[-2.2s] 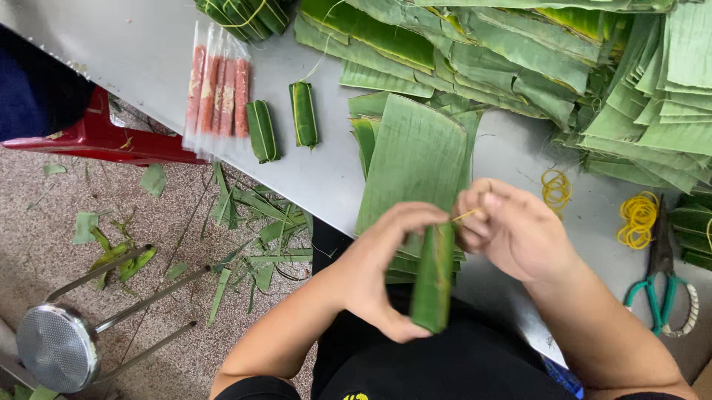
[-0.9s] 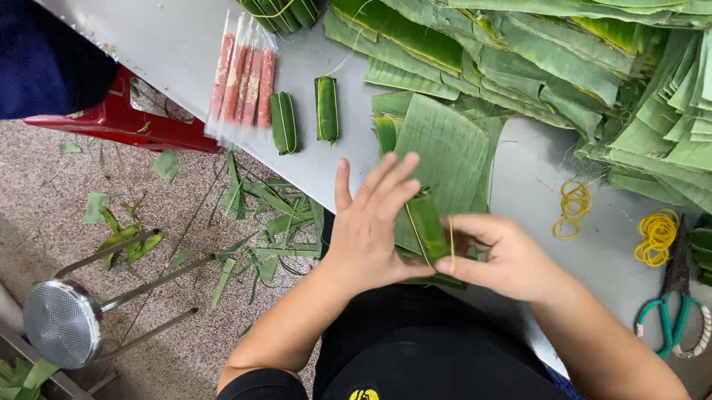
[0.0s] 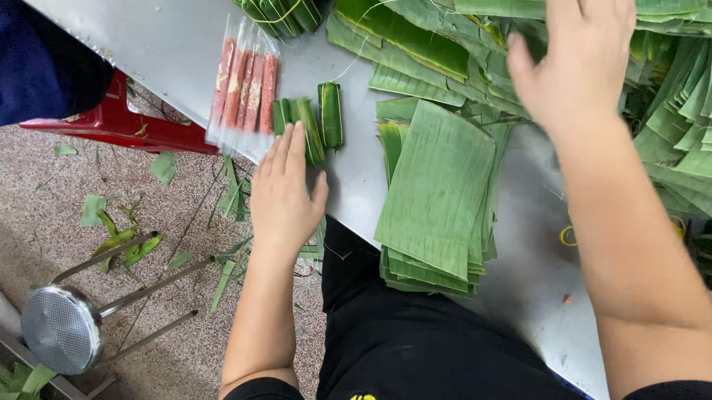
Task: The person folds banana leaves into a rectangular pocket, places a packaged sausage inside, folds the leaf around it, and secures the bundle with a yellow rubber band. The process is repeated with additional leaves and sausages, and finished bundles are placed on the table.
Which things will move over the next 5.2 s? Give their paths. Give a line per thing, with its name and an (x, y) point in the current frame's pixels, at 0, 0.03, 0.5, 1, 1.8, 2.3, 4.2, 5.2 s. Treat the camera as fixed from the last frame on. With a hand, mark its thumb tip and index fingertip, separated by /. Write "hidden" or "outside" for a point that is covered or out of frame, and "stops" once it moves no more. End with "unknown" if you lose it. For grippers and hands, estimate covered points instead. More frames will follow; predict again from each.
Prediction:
bunch of banana leaf sheets: hidden hidden (543, 6) (504, 48) (442, 115) (426, 156) (405, 184) (402, 195)
left hand: (327, 179)/(297, 119) (326, 176)/(297, 119) (413, 187)/(419, 152) (428, 170)/(436, 128) (358, 170)/(377, 142) (366, 178)/(374, 152) (389, 193)/(377, 160) (392, 222)/(385, 194)
right hand: (529, 45)/(538, 13) (534, 38)/(544, 8) (532, 18)/(554, 8) unknown

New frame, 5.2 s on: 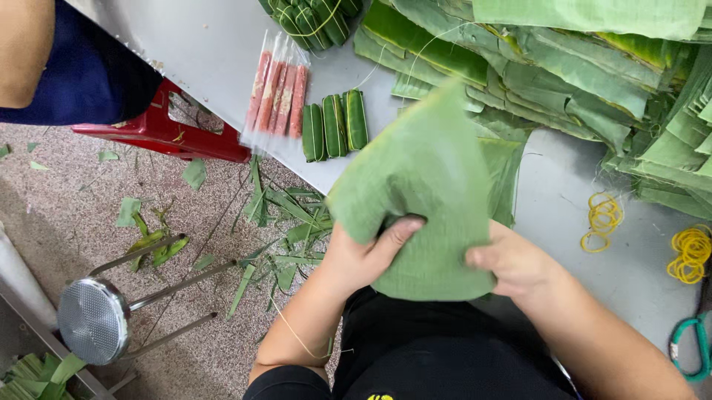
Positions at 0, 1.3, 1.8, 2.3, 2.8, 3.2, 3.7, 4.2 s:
bunch of banana leaf sheets: (421, 200) (440, 192) (501, 194) (432, 255) (416, 253) (453, 199) (554, 149) (465, 197)
left hand: (410, 225)/(404, 198) (415, 212)/(449, 211) (454, 243)/(469, 236) (433, 247)/(442, 233) (383, 225)/(400, 229) (280, 202)/(300, 207) (397, 224)/(394, 201) (292, 97)/(280, 88)
right hand: (466, 252)/(422, 227) (449, 222)/(459, 197) (505, 182)/(507, 167) (431, 250)/(445, 222) (419, 251)/(426, 235) (495, 193)/(502, 185) (560, 182)/(567, 163) (446, 244)/(441, 221)

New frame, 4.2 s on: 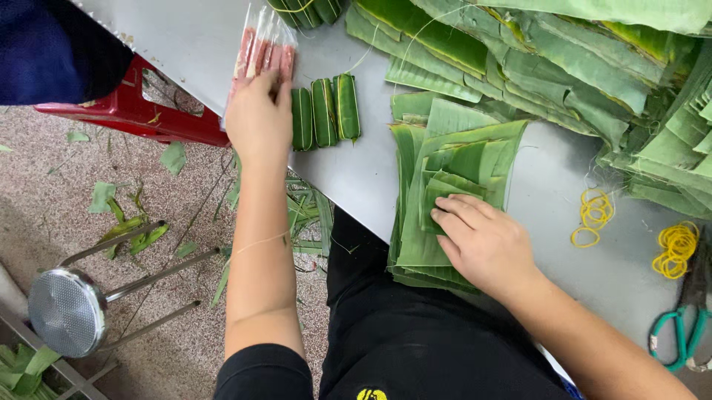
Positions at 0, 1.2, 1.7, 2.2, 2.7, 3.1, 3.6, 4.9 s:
bunch of banana leaf sheets: (462, 189) (455, 196) (455, 197) (467, 196) (464, 178) (465, 196) (465, 192) (462, 155)
pink sausage in clear plastic: (285, 76) (453, 219) (458, 213) hidden hidden hidden hidden hidden
left hand: (281, 82)/(268, 72) (422, 213)/(409, 218) (450, 235)/(454, 211) (452, 213)/(448, 195) (443, 270)/(445, 249) (451, 223)/(460, 208) (457, 226)/(465, 206) (462, 170)/(463, 132)
right hand: (442, 237)/(437, 214) (483, 224)/(489, 229) (469, 238)/(466, 215) (472, 214)/(475, 193) (479, 203)/(475, 177) (475, 229)/(477, 205) (470, 229)/(470, 202) (482, 174)/(490, 127)

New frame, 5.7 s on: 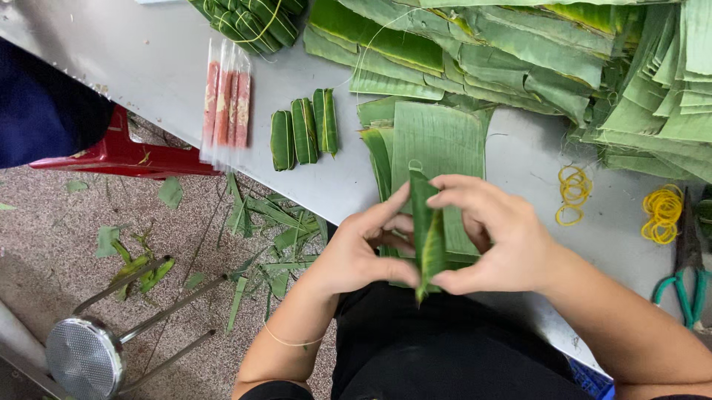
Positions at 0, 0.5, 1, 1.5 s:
bunch of banana leaf sheets: (427, 233) (414, 257) (426, 262) (437, 235)
left hand: (419, 271)/(414, 185) (410, 264)/(424, 209) (405, 268)/(444, 234) (419, 245)/(449, 226)
right hand: (432, 272)/(425, 215) (411, 274)/(402, 233) (413, 277)/(409, 244) (462, 240)/(446, 230)

